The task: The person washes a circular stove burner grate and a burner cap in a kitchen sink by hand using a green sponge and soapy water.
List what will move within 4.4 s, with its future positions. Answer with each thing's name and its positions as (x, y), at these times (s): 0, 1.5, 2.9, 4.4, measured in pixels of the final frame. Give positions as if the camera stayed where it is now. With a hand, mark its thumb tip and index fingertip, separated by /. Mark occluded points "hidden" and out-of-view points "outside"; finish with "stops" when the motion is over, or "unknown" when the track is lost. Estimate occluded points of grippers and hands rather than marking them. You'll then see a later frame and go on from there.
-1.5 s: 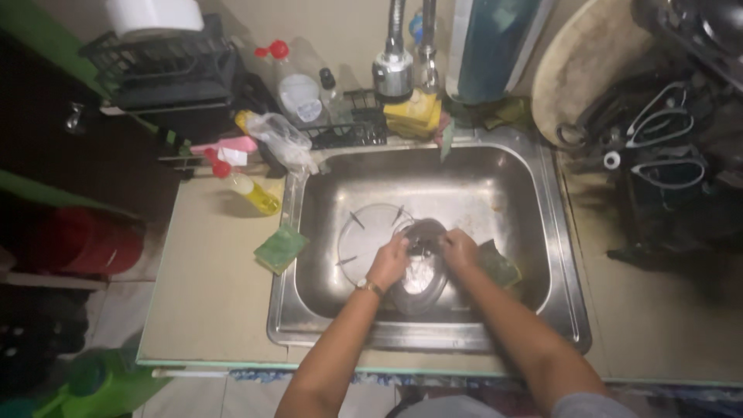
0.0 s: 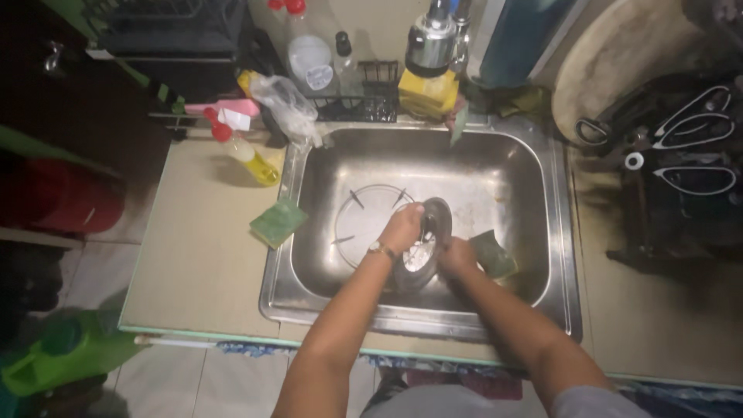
round metal burner ring: (421, 246) (404, 238) (424, 240) (425, 237)
steel wool scrubber: hidden hidden (457, 173) (400, 166)
left hand: (419, 206)/(421, 205) (377, 213)/(381, 205) (396, 239)/(399, 215) (393, 218)/(398, 201)
right hand: (438, 253)/(441, 249) (428, 193)/(412, 172) (488, 149)/(467, 163) (410, 169)/(414, 169)

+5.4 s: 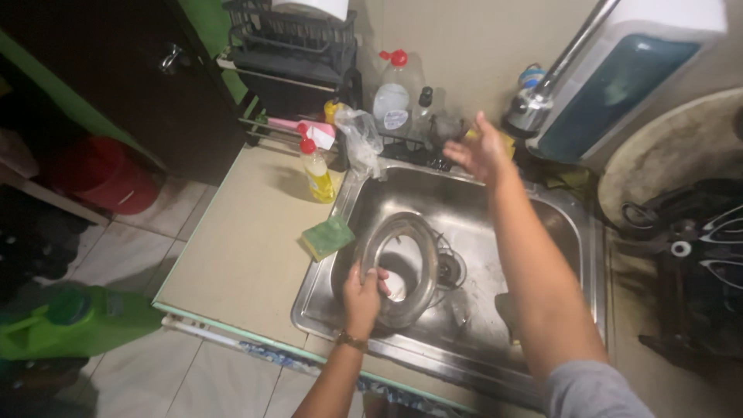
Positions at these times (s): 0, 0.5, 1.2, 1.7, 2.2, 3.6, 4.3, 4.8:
round metal burner ring: (398, 269) (417, 265) (385, 268) (398, 263) (418, 259) (458, 252) (452, 269) (438, 239)
yellow sponge with dark green scouring side: (509, 316) (509, 316) (509, 316) (498, 314) (495, 260) (484, 193) (439, 251) (427, 287)
left hand: (373, 269)/(377, 258) (373, 256)/(385, 258) (354, 278)/(358, 271) (363, 260)/(373, 256) (385, 248)/(391, 246) (420, 232)/(427, 232) (424, 244)/(425, 237) (411, 234)/(414, 232)
right hand: (480, 117)/(468, 123) (503, 274)/(501, 261) (368, 217)/(371, 213) (494, 311)/(502, 287) (497, 244)/(497, 251) (500, 177)/(497, 175) (433, 248)/(435, 238) (423, 268)/(423, 267)

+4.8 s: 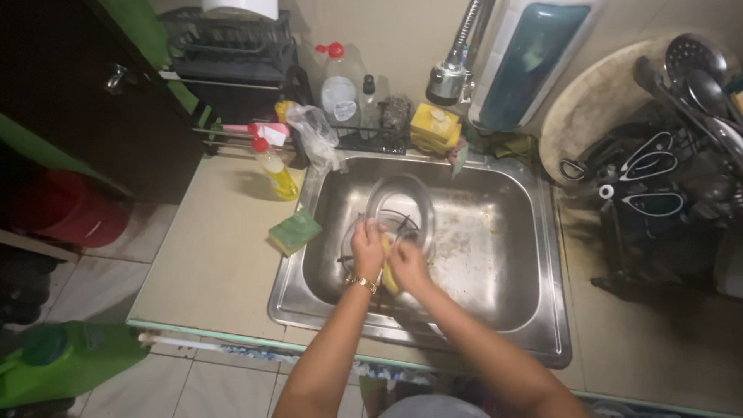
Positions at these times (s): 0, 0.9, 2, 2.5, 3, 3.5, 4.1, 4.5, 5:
round metal burner ring: (401, 223) (421, 227) (427, 258) (424, 262) (425, 253) (418, 256) (379, 242) (371, 255) (377, 247)
yellow sponge with dark green scouring side: (390, 266) (410, 255) (434, 216) (427, 226) (409, 226) (387, 225) (455, 240) (465, 178) (441, 188)
left hand: (374, 221)/(378, 220) (381, 208)/(392, 216) (403, 240)/(405, 231) (399, 245)/(402, 239) (386, 238)/(394, 237) (393, 245)/(397, 245) (357, 249)/(353, 234) (347, 257)/(343, 242) (358, 242)/(355, 230)
right hand: (392, 254)/(393, 253) (406, 264)/(409, 259) (430, 220)/(428, 217) (426, 220)/(427, 221) (397, 238)/(397, 233) (390, 230)/(389, 229) (462, 217)/(449, 226) (480, 132)/(475, 155) (448, 114)/(449, 105)

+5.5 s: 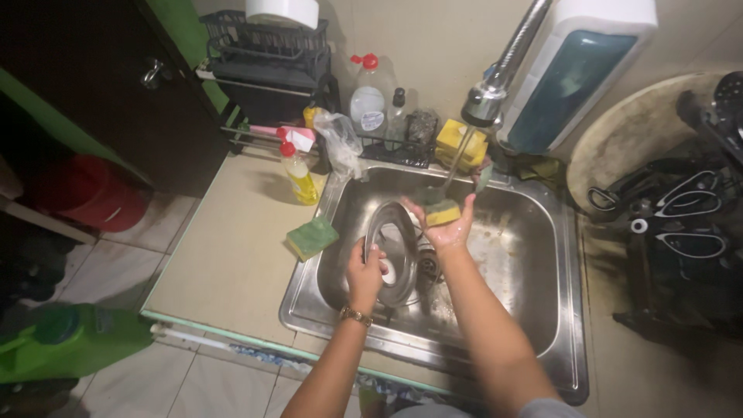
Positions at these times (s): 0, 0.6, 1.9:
yellow sponge with dark green scouring side: (442, 210) (428, 221) (452, 127)
right hand: (474, 197)/(435, 191) (432, 203)/(432, 202) (460, 149)/(462, 149)

